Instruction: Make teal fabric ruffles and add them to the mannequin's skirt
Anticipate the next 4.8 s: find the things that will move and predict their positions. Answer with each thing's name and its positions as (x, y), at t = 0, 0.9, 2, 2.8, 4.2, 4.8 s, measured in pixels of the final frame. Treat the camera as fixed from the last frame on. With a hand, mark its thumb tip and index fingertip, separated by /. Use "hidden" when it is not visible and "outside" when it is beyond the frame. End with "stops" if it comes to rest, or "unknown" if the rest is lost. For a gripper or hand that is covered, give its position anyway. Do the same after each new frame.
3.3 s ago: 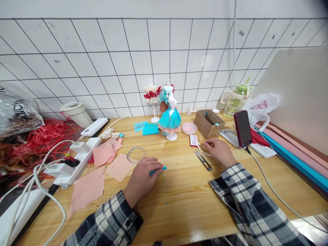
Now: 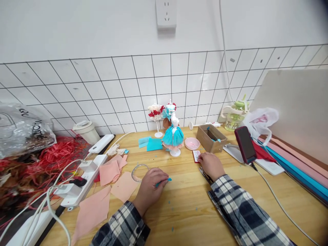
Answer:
teal fabric ruffle: (164, 182) (162, 184) (163, 190) (166, 187) (173, 190) (164, 187)
left hand: (167, 180)/(170, 181) (164, 175)/(165, 175) (167, 178)/(168, 179) (168, 180)/(169, 180) (167, 189)/(173, 193) (167, 184)/(166, 187)
right hand: (200, 159)/(201, 162) (173, 175)/(172, 175) (169, 185)/(171, 175) (168, 181)/(168, 177) (174, 185)/(174, 187) (171, 185)/(173, 185)

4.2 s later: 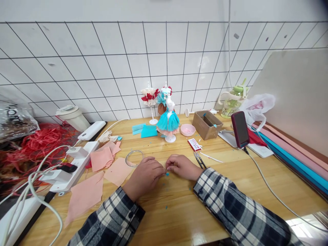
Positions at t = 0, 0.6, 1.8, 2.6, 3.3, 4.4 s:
teal fabric ruffle: (167, 174) (158, 171) (158, 174) (156, 177) (164, 179) (160, 177)
left hand: (161, 172)/(167, 176) (161, 168)/(160, 171) (161, 173)/(163, 175) (162, 163)/(163, 164) (165, 170)/(164, 170) (162, 162)/(162, 163)
right hand: (168, 169)/(167, 170) (165, 169)/(167, 169) (165, 169)/(166, 170) (165, 162)/(163, 158) (166, 162)/(164, 162) (164, 168)/(163, 165)

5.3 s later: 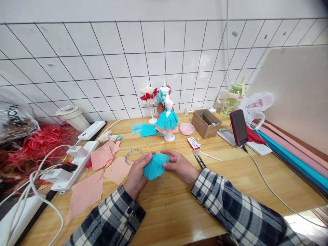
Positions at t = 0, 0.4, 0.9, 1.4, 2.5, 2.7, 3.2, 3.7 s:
teal fabric ruffle: (156, 167) (157, 175) (159, 169) (159, 168) (163, 160) (162, 159) (161, 163) (161, 160)
left hand: (154, 156)/(155, 153) (160, 160)/(155, 155) (162, 165)/(156, 156) (159, 161)/(156, 153) (154, 156)/(153, 151) (164, 164)/(161, 155) (156, 157)/(156, 155) (153, 157)/(148, 148)
right hand: (163, 167)/(161, 155) (163, 163)/(162, 162) (163, 164)/(163, 156) (165, 161)/(163, 158) (170, 152)/(172, 152) (170, 151)/(172, 152) (168, 153)/(170, 153) (165, 159)/(166, 149)

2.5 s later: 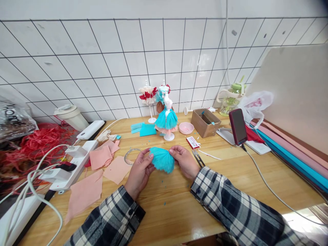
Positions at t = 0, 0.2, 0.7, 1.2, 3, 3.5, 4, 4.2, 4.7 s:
teal fabric ruffle: (162, 159) (161, 158) (161, 162) (161, 159) (154, 156) (149, 158) stops
left hand: (154, 155)/(152, 150) (163, 163)/(160, 154) (155, 156)/(155, 154) (152, 156)/(147, 147) (160, 168)/(161, 159) (171, 178)/(181, 178) (180, 179)/(187, 177) (180, 180)/(186, 179) (186, 174)/(187, 167)
right hand: (169, 151)/(171, 151) (169, 150)/(171, 151) (168, 152)/(169, 152) (165, 158)/(165, 148) (210, 151)/(214, 154) (217, 151)/(219, 150) (198, 142)/(200, 145) (194, 143)/(194, 143) (192, 143)/(194, 144)

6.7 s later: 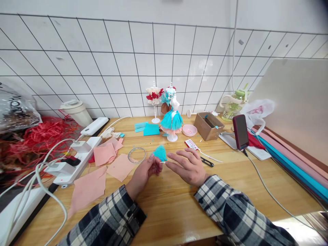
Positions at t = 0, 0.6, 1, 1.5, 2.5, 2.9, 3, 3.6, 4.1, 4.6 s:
small white tape piece: (163, 162) (164, 159) (163, 159) (167, 164) (168, 168) (167, 165) stops
left hand: (155, 156)/(161, 169) (166, 167)/(167, 165) (164, 165)/(164, 165) (165, 166)/(166, 167) (166, 168)/(168, 170) (164, 166)/(166, 167) (164, 166)/(166, 167) (166, 168)/(166, 170) (167, 167)/(168, 167) (165, 167)/(166, 171)
right hand: (174, 166)/(166, 166) (169, 162)/(165, 161) (167, 165)/(164, 163) (169, 165)/(166, 165) (172, 169)/(168, 169) (169, 167)/(166, 167) stops

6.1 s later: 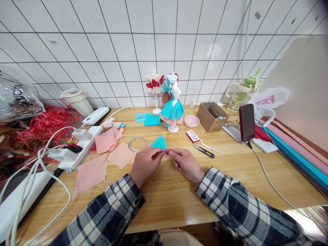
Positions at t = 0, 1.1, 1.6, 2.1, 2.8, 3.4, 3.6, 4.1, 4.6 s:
small white tape piece: (166, 151) (167, 152) (167, 152) (167, 154) (174, 147) (174, 146) (170, 153) (166, 152) (166, 153)
left hand: (163, 153)/(165, 153) (165, 155)/(167, 155) (167, 155)/(167, 156) (167, 155)/(165, 155) (165, 151)/(164, 153) (164, 151)/(164, 152) (167, 156)/(170, 157) (166, 157)/(167, 157) (165, 157)/(167, 159)
right hand: (169, 153)/(164, 152) (167, 154)/(164, 153) (168, 153)/(166, 155) (169, 153)/(168, 155) (173, 150)/(175, 145) (175, 147)/(177, 149) (173, 153)/(172, 154) (170, 156)/(166, 156) (169, 157)/(166, 156)

